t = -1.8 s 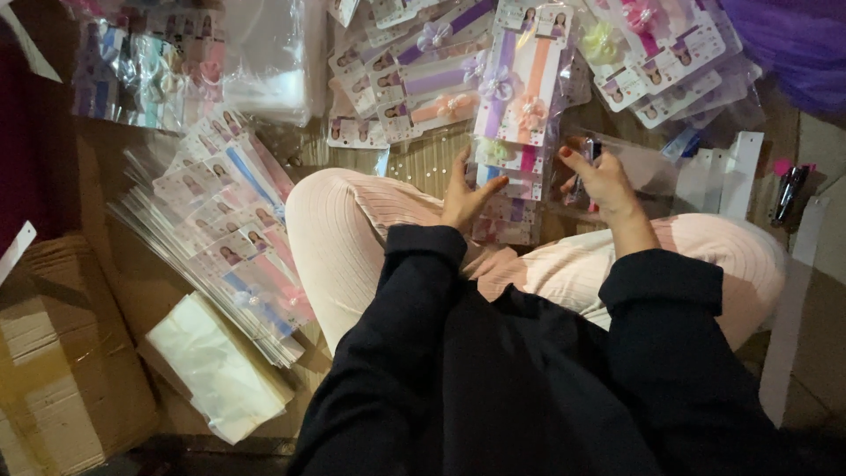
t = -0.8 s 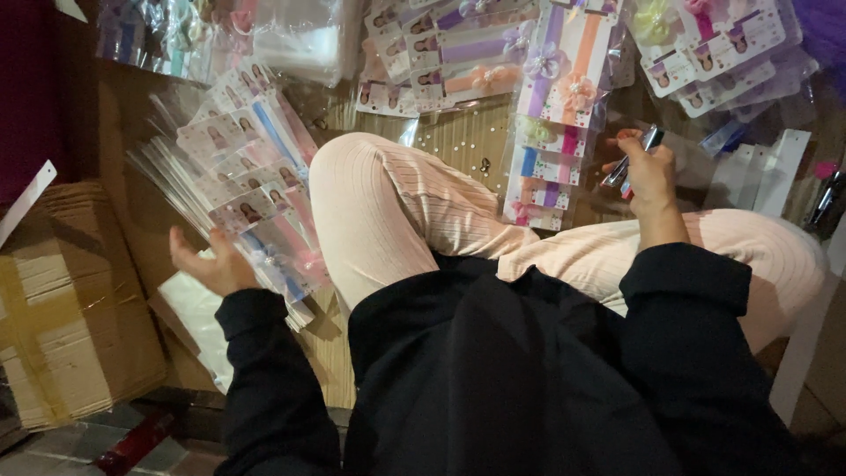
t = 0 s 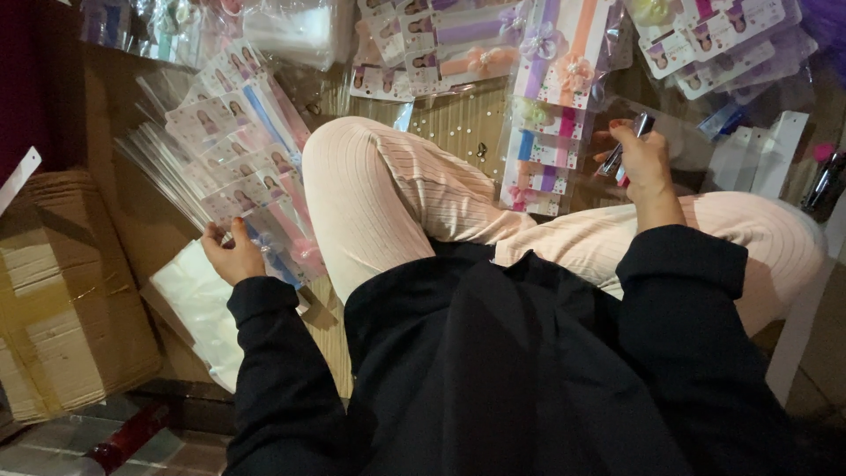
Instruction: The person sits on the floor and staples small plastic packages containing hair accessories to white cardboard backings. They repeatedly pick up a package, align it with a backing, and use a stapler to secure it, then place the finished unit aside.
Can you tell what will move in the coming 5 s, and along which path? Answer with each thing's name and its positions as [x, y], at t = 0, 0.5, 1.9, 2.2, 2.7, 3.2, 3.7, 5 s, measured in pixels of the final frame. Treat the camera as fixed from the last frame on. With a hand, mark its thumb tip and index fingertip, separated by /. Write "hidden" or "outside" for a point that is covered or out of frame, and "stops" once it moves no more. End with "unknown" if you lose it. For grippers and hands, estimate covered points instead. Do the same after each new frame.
small metal stapler with pink trim: [625, 148] [629, 146] [576, 143] [586, 141] [596, 154] [640, 105] [642, 121] [597, 186]
packet of blue and pink headbands: [278, 241] [281, 241] [474, 202] [497, 208] [500, 221] [520, 195] [520, 204] [515, 222]
left hand: [238, 217]/[209, 221] [238, 222]/[234, 237] [437, 129]/[444, 122] [468, 125]/[472, 124] [490, 140]/[490, 140] [499, 100]/[512, 85] [485, 108]/[506, 110] [508, 150]/[522, 144]
right hand: [609, 124]/[609, 124] [613, 124]/[614, 120] [535, 154]/[537, 123] [532, 151]/[543, 120] [555, 155]/[551, 145] [589, 105]/[596, 92] [596, 126]/[595, 121] [589, 171]/[570, 163]

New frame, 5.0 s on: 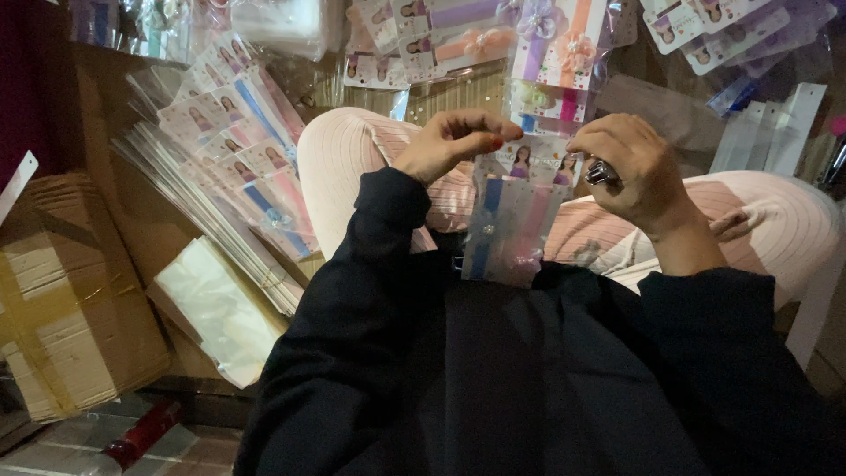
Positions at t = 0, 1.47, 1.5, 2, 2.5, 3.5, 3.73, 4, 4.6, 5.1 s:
small metal stapler with pink trim: [599, 172] outside outside outside outside outside outside outside outside outside
packet of blue and pink headbands: [516, 212] [610, 48] [613, 41] [619, 2] [617, 48] [634, 87] [626, 89] [629, 114] [633, 126] [639, 142]
cardboard strip with several headband packets attached: [555, 73] [555, 29] [555, 19] [603, 26] [596, 80] [611, 124] [607, 125] [607, 144] [608, 158] [610, 173]
left hand: [503, 137]/[518, 130] outside outside outside outside outside outside outside outside [705, 7]/outside
right hand: [591, 156]/[570, 149] outside outside outside outside outside outside outside outside outside

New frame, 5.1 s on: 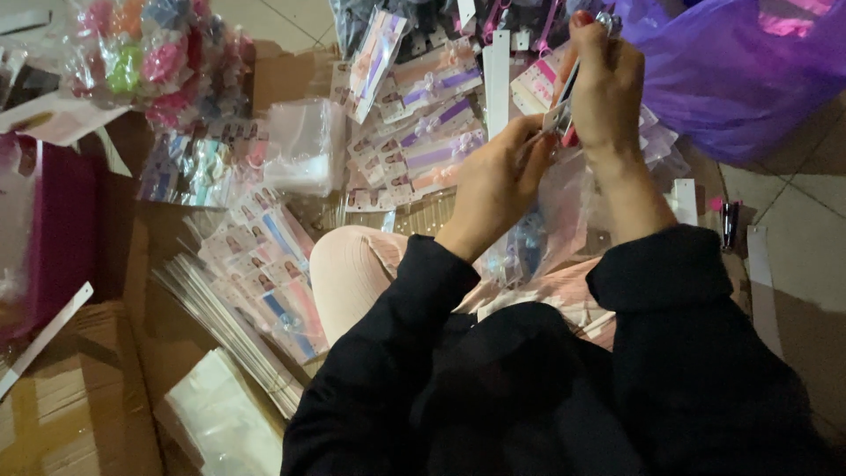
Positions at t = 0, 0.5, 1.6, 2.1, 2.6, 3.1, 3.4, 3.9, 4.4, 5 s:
small metal stapler with pink trim: [571, 82] [541, 68] [560, 85] [645, 94] [564, 108] [564, 117] [569, 123] [574, 117] [655, 105] [552, 182]
packet of blue and pink headbands: [542, 218] [527, 207] [522, 208] [516, 192] [534, 217] [542, 224] [550, 223] [548, 220] [524, 194] [527, 226]
cardboard strip with several headband packets attached: [529, 238] [519, 230] [514, 227] [507, 224] [524, 236] [533, 241] [539, 240] [541, 238] [514, 224] [518, 244]
left hand: [550, 145]/[549, 131] [518, 137]/[513, 130] [508, 141]/[496, 122] [492, 140]/[483, 130] [527, 160]/[522, 153] [542, 164]/[534, 156] [551, 168]/[542, 143] [547, 170]/[551, 153] [509, 147]/[516, 143] [528, 159]/[532, 160]
right hand: [582, 20]/[559, 95] [545, 62]/[563, 61] [555, 89]/[579, 90] [629, 95]/[636, 66] [579, 53]/[572, 79] [573, 39]/[553, 109] [589, 45]/[577, 109] [590, 53]/[575, 112] [598, 99]/[601, 101] [543, 150]/[548, 148]

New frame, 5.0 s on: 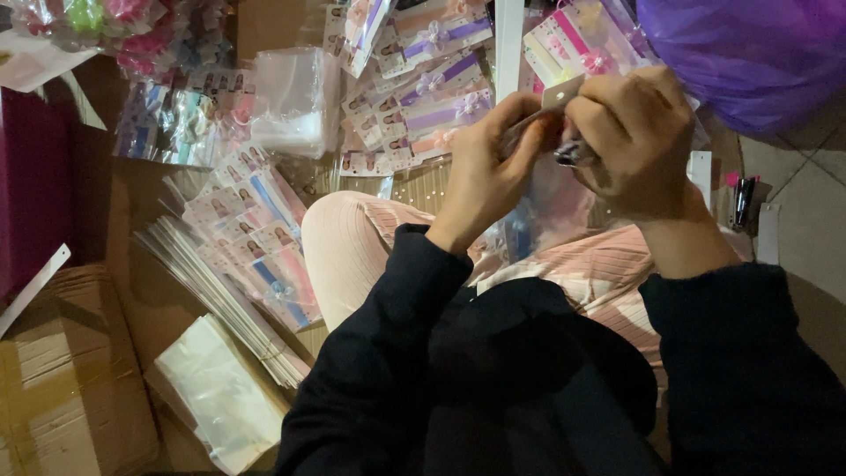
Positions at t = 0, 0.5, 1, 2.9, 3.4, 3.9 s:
small metal stapler with pink trim: [575, 149] [601, 151] [618, 101] hidden hidden [607, 50]
packet of blue and pink headbands: [542, 198] [545, 198] [564, 178] [578, 169] [584, 176] [585, 179]
cardboard strip with several headband packets attached: [531, 218] [533, 218] [553, 205] [568, 196] [573, 200] [573, 202]
left hand: [550, 121]/[553, 123] [554, 129]/[559, 117] [556, 120]/[561, 104] [581, 106]/[571, 76] [592, 108]/[588, 73] [591, 105]/[589, 70]
right hand: [568, 111]/[573, 109] [589, 115]/[582, 110] [601, 106]/[594, 96] unknown

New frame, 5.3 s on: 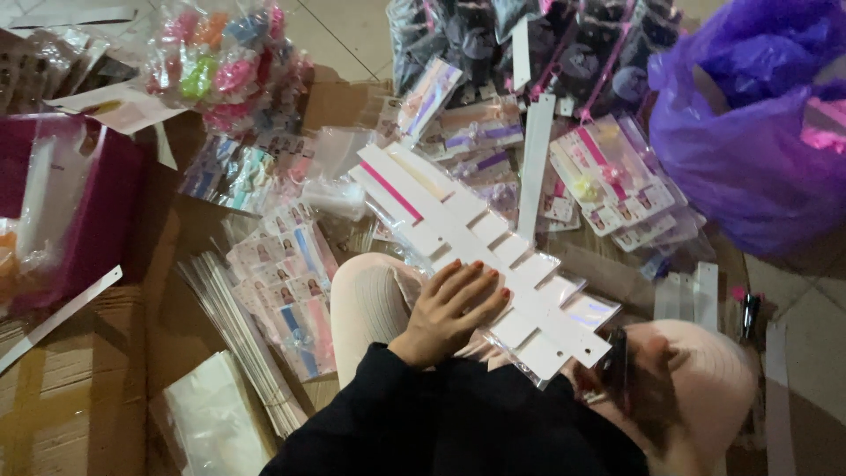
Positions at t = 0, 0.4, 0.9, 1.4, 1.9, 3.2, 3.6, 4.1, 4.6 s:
small metal stapler with pink trim: [615, 370] [590, 377] [643, 303] [396, 11] [358, 120] hidden [728, 364] [529, 272] [544, 273]
packet of blue and pink headbands: [562, 337] [551, 337] [610, 245] [445, 128] [362, 68] [367, 89] stops
cardboard strip with several headband packets attached: [478, 254] [477, 252] [551, 217] outside [353, 33] [369, 79] stops
long white cardboard strip: [535, 169] [535, 169] [535, 169] [535, 169] [535, 169] [535, 169] [535, 169] [529, 202] [542, 204]
left hand: [498, 299]/[506, 288] [499, 303]/[507, 297] [398, 270]/[376, 244] [402, 268]/[393, 245] [403, 261]/[402, 250] [398, 265]/[395, 256] [498, 370]/[517, 355] [532, 434]/[541, 418] [518, 399]/[531, 384]
right hand: [670, 361]/[640, 333] [567, 358]/[560, 364] [613, 273]/[635, 242] [396, 25]/outside [376, 123]/[374, 122] unknown

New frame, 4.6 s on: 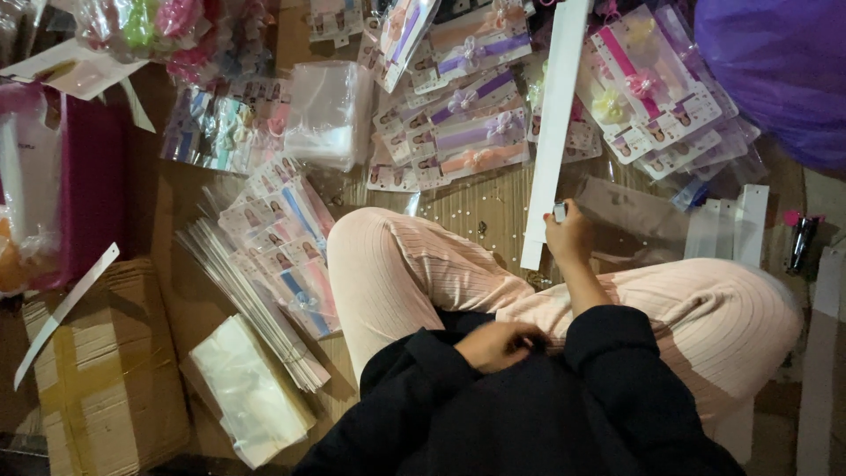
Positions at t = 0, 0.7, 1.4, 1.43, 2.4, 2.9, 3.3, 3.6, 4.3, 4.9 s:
small metal stapler with pink trim: [559, 212] [552, 243] [537, 246] [537, 247] [590, 222] [592, 233] [608, 209] [613, 214] [601, 231] [570, 262]
long white cardboard strip: [555, 132] [549, 142] [522, 137] [517, 142] [513, 151] stops
packet of peach and purple headbands: [469, 148] [472, 148] [414, 178] [413, 187] [496, 295] [493, 302] [511, 286] [513, 289] [509, 299] [499, 308]
left hand: [529, 349]/[544, 333] [431, 178]/[426, 192] [341, 159]/[344, 147] [341, 158]/[345, 147] [477, 201]/[483, 199] [490, 205]/[497, 209] [491, 198]/[500, 179] [484, 203]/[498, 203] [497, 221]/[500, 212] [479, 235]/[494, 229]
right hand: [547, 217]/[556, 211] [530, 247]/[536, 242] [514, 250]/[520, 249] [516, 252]/[521, 250] [551, 218]/[555, 202] [556, 232]/[557, 225] [568, 206]/[571, 195] [577, 214]/[577, 208] [565, 236]/[564, 225] [562, 252]/[546, 248]

